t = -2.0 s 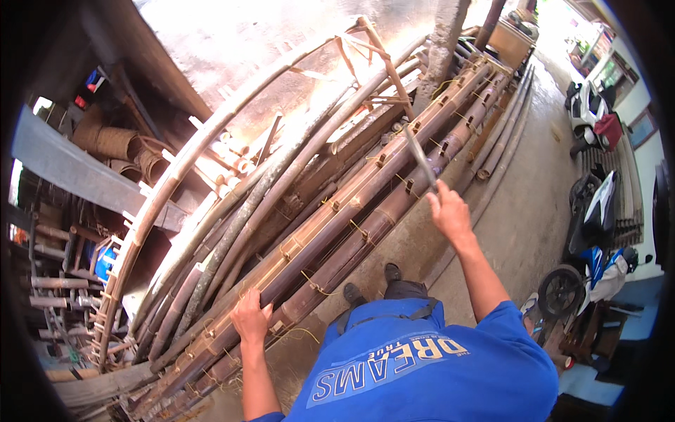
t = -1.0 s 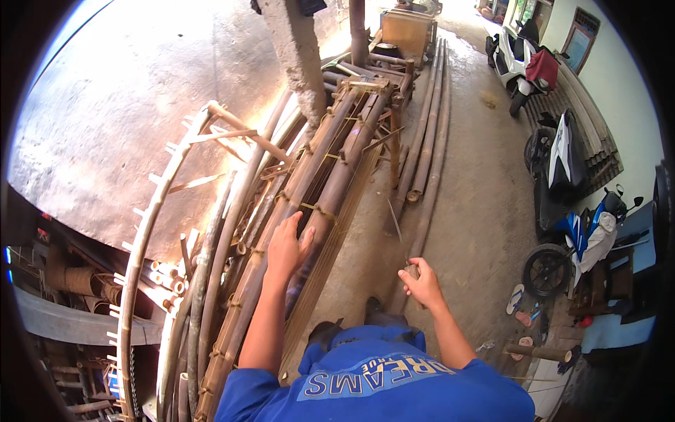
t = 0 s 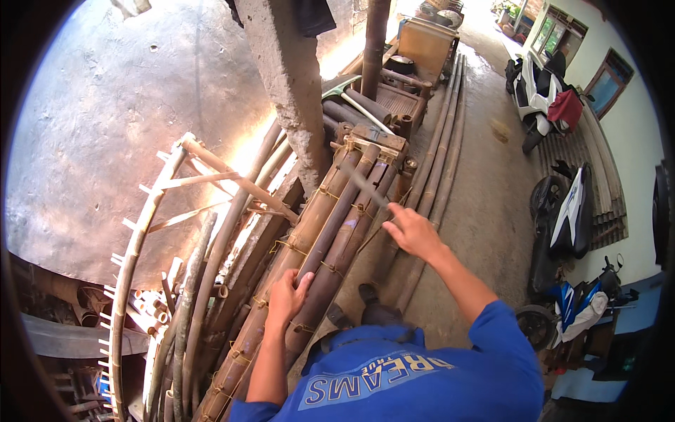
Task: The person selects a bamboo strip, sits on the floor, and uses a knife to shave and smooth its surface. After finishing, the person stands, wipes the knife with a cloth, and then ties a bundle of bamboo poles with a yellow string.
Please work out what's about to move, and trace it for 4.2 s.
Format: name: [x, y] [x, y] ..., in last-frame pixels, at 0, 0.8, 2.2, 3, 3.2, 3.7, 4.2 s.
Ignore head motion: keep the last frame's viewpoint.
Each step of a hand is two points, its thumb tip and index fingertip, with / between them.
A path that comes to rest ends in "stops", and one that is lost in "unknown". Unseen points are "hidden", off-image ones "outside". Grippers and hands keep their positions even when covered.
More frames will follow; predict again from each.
long-bladed knife: [368, 189] [348, 196] [443, 183] [382, 258] [376, 250] [378, 239] hidden
long bamboo strip: [316, 253] [299, 263] [299, 254] [290, 226] [270, 225] [276, 244] [299, 277]
left hand: [307, 274]/[299, 281] [297, 281]/[283, 291] [290, 287]/[276, 295] [298, 289]/[289, 294] [281, 299]/[274, 300] [284, 302]/[276, 306] [291, 312]/[276, 300]
right hand: [389, 228]/[392, 208] [385, 211]/[382, 195] [435, 185]/[442, 178] [379, 269]/[381, 270] [378, 261]/[378, 259] [389, 269]/[391, 263] [412, 296]/[412, 295]

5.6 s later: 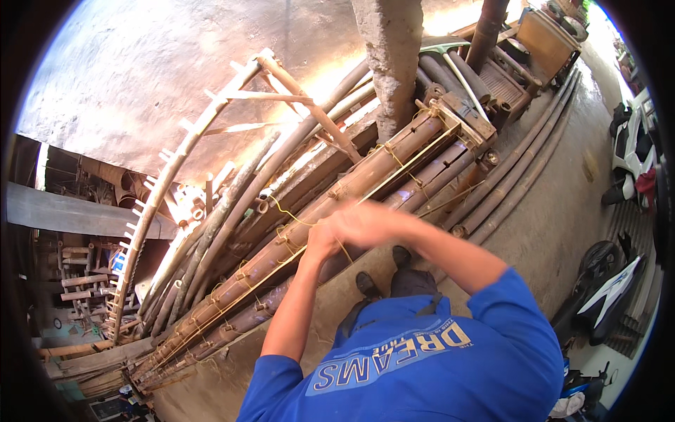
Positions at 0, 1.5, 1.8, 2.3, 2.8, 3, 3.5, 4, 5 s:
long bamboo strip: [316, 238] [280, 255] [301, 243] [301, 243] [254, 277] [256, 274] [241, 288] [241, 288] [234, 290]
yellow string: [295, 219] [276, 225] [308, 246] [309, 238] [274, 271] [217, 273] [270, 273] [265, 267] [271, 259]
left hand: [347, 216]/[344, 218] [297, 248]/[300, 244] [281, 222]/[289, 220] [277, 191]/[280, 190] [255, 282]/[252, 271] [263, 277]/[261, 270] [243, 260]/[251, 260] [242, 246]/[244, 242] [250, 277]/[249, 281]
right hand: [331, 223]/[343, 231] [267, 244]/[278, 257] [304, 299]/[317, 299] [300, 299]/[313, 300] [287, 295]/[279, 295] [218, 289]/[226, 289] [263, 304]/[273, 308] [253, 323]/[254, 320] [252, 286]/[255, 285]

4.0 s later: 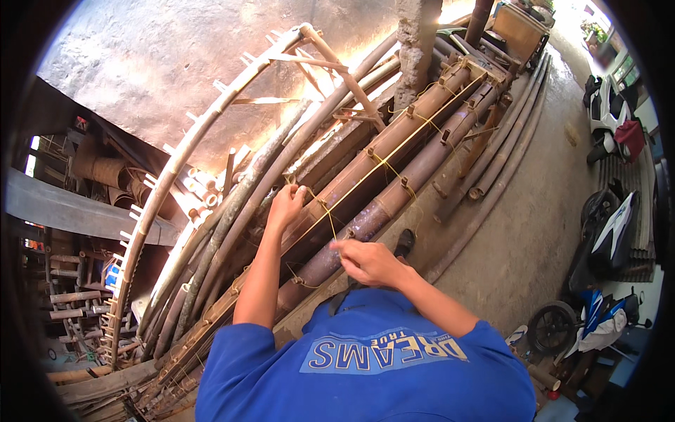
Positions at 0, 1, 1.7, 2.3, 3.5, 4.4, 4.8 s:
long bamboo strip: [327, 214] [312, 228] [310, 218] [322, 215] [316, 220] [318, 213] [313, 210]
yellow string: [328, 215] [329, 210] [320, 208] [342, 216] [321, 208] [327, 212] [325, 206]
left hand: [304, 189]/[300, 191] [316, 225]/[313, 232] [317, 214]/[316, 216] [338, 222]/[331, 221] [337, 221]/[335, 217] [332, 211]/[334, 210] [342, 226]/[336, 216]
right hand: [346, 259]/[347, 255] [327, 227]/[330, 226] [325, 216]/[326, 210] [356, 223]/[364, 222] [312, 168]/[321, 179] [343, 228]/[339, 221] [337, 210]/[341, 207]

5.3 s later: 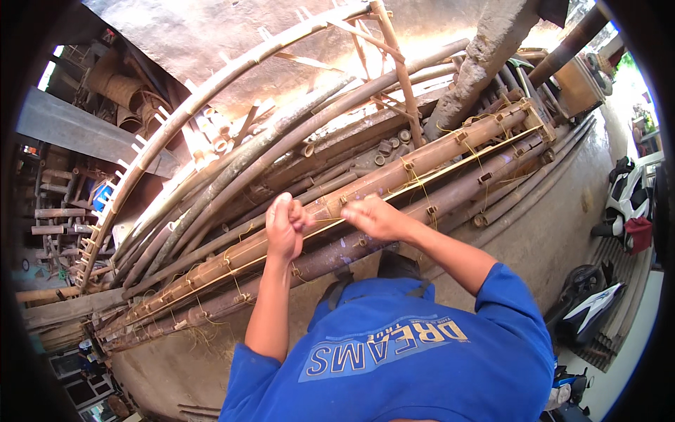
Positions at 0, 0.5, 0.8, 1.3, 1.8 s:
yellow string: [325, 219] [343, 221] [350, 216] [345, 217] [352, 217]
left hand: [286, 197]/[288, 217] [328, 210]/[333, 197] [353, 221]/[340, 184] [357, 232]/[355, 216] [315, 189]/[316, 205]
right hand: [350, 214]/[362, 223] [364, 215]/[355, 204] [367, 232]/[361, 228] [360, 216]/[360, 213] [390, 214]/[382, 227]

